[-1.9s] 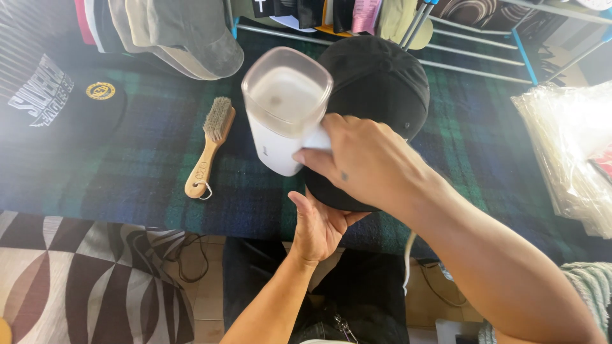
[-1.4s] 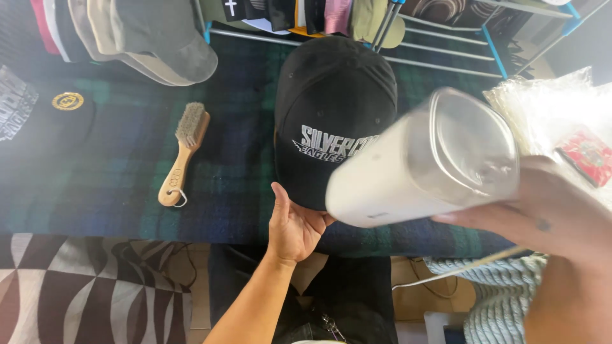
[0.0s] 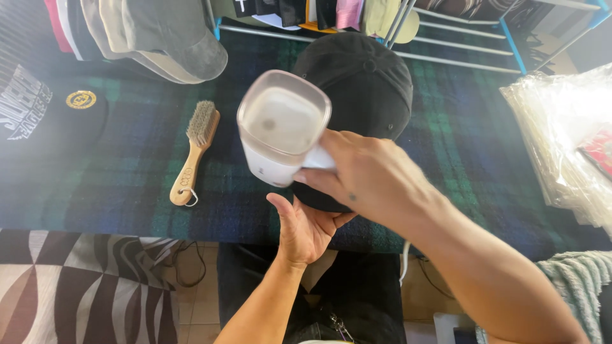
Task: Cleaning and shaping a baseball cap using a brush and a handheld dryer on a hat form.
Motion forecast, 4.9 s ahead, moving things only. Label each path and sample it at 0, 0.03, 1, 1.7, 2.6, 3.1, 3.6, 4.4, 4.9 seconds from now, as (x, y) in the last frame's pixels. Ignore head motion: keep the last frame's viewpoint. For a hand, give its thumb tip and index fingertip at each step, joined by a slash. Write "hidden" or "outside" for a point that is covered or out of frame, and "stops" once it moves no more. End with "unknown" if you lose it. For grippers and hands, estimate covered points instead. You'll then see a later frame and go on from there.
white handheld steamer: (281, 134) (275, 130) (484, 79) (448, 96) (452, 84) (485, 63) (462, 19) (485, 73) (486, 174)
black baseball cap with white lettering: (352, 110) (352, 108) (351, 126) (348, 127) (349, 126) (348, 126) (348, 125) (348, 127) (356, 130)
left hand: (266, 199)/(316, 159) (266, 199)/(319, 160) (302, 186)/(307, 164) (297, 186)/(305, 169) (297, 186)/(306, 169) (298, 187)/(304, 168) (301, 188)/(306, 172) (302, 187)/(306, 167) (356, 258)/(346, 232)
right hand: (302, 176)/(312, 149) (294, 173)/(308, 147) (484, 120)/(481, 131) (456, 108)/(438, 130) (459, 102)/(432, 117) (494, 87)/(488, 106) (474, 37)/(467, 65) (491, 112)/(485, 133) (467, 214)/(465, 214)

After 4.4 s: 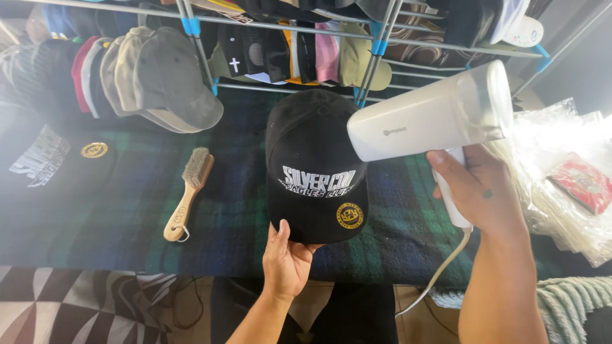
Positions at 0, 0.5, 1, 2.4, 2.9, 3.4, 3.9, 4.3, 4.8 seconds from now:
white handheld steamer: (428, 118) (441, 204) (217, 213) (221, 154) (202, 144) (289, 107) (287, 233) (250, 220) (294, 240)
left hand: (283, 222)/(288, 203) (329, 288)/(322, 263) (263, 243)/(274, 216) (232, 178)/(230, 188) (222, 182)/(220, 185) (281, 165)/(277, 139) (256, 229)/(254, 220) (226, 223)/(222, 213) (246, 246)/(249, 242)
right hand: (436, 150)/(438, 168) (427, 241)/(427, 242) (262, 308)/(264, 254) (360, 108)/(348, 100) (372, 117)/(356, 105) (374, 119)/(356, 109) (377, 119)/(361, 107) (380, 121)/(364, 109) (380, 120)/(358, 109)

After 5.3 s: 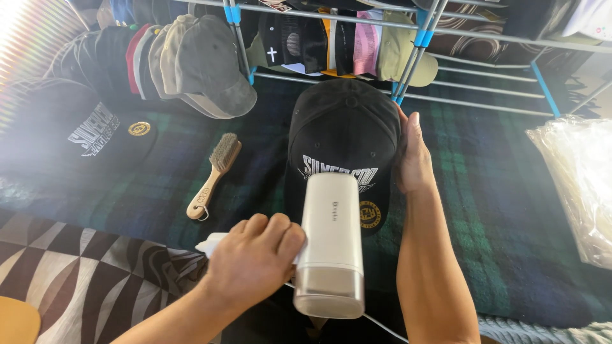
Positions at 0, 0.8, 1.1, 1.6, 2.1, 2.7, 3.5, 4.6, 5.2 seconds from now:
white handheld steamer: (331, 241) (270, 53) (311, 22) (300, 32) (264, 83) (318, 32) (246, 136) (301, 218) (289, 178)
black baseball cap with white lettering: (342, 155) (345, 159) (341, 163) (337, 162) (343, 163) (342, 161) (342, 158) (329, 154) (345, 150)
left hand: (295, 248)/(292, 233) (251, 103)/(247, 103) (281, 53)/(284, 49) (278, 56)/(266, 51) (255, 107)/(243, 108) (280, 54)/(273, 48) (251, 167)/(248, 176) (288, 274)/(288, 244) (251, 220)/(315, 201)
right hand: (418, 116)/(387, 102) (412, 115)/(394, 99) (402, 121)/(394, 101) (399, 121)/(393, 102) (404, 125)/(392, 101) (394, 104)/(378, 90) (394, 95)/(379, 95) (322, 263)/(323, 217) (320, 225)/(328, 186)

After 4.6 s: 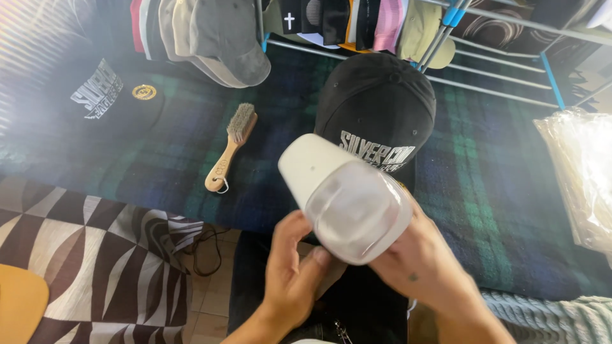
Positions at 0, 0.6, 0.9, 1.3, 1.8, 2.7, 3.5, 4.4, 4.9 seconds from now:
white handheld steamer: (339, 196) (325, 155) (368, 176) (458, 187) (397, 180) (512, 72) (498, 140) (508, 50) (444, 99)
black baseball cap with white lettering: (373, 132) (376, 129) (372, 119) (371, 133) (370, 130) (365, 138) stops
left hand: (321, 251)/(319, 222) (274, 196)/(338, 180) (285, 192)/(336, 182) (312, 189)/(332, 179) (294, 189)/(337, 183) (318, 191)/(319, 178) (314, 191)/(312, 175) (315, 192)/(306, 167) (314, 191)/(303, 168)
right hand: (361, 241)/(362, 196) (357, 203)/(363, 165) (395, 229)/(398, 197) (477, 237)/(476, 217) (419, 228)/(415, 201) (513, 123)/(513, 130) (492, 165)/(472, 179) (515, 87)/(508, 112) (450, 116)/(436, 130)

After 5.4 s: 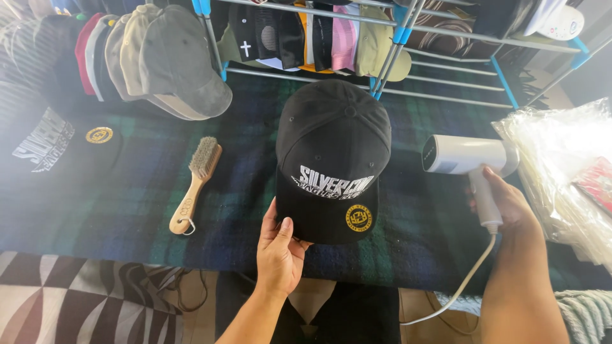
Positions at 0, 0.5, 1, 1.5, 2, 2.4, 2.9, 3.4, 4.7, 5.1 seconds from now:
black baseball cap with white lettering: (332, 162) (333, 164) (332, 162) (332, 158) (332, 156) (339, 139) (352, 109) (344, 176) (345, 250) (343, 251)
left hand: (288, 221)/(279, 198) (288, 222)/(278, 199) (265, 177)/(258, 160) (279, 165)/(276, 157) (282, 159)/(281, 150) (290, 139)/(288, 132) (289, 115)/(287, 109) (276, 188)/(275, 179) (316, 281)/(300, 259) (315, 288)/(316, 277)
right hand: (482, 166)/(472, 183) (473, 170)/(473, 188) (396, 171)/(396, 160) (375, 176)/(376, 160) (375, 173)/(375, 159) (377, 159)/(380, 146) (392, 140)/(400, 123) (387, 224)/(446, 158) (383, 277)/(376, 260) (382, 296)/(359, 279)

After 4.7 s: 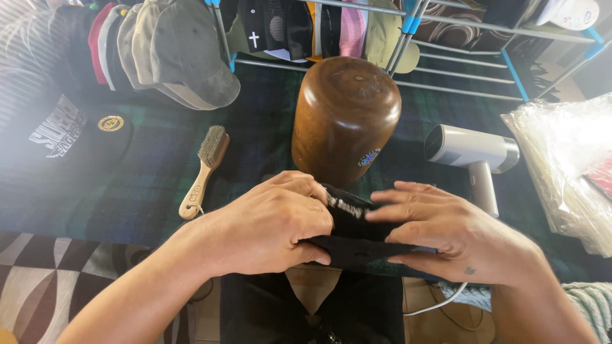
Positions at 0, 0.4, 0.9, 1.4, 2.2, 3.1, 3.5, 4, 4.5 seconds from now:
black baseball cap with white lettering: (356, 234) (352, 236) (363, 195) (367, 226) (351, 226) (343, 231) (270, 215) (107, 149) (67, 123)
left hand: (327, 263)/(311, 242) (325, 271)/(325, 261) (321, 153)/(330, 140) (298, 161)/(310, 159) (287, 161)/(297, 163) (271, 196)/(277, 174) (167, 202)/(174, 194) (3, 167)/(11, 167) outside
right hand: (393, 261)/(386, 244) (391, 280)/(368, 264) (419, 208)/(405, 205) (441, 164)/(412, 120) (413, 171)/(399, 158) (401, 193)/(398, 162) (312, 153)/(303, 127) (118, 88)/(107, 75) (73, 63)/(66, 57)

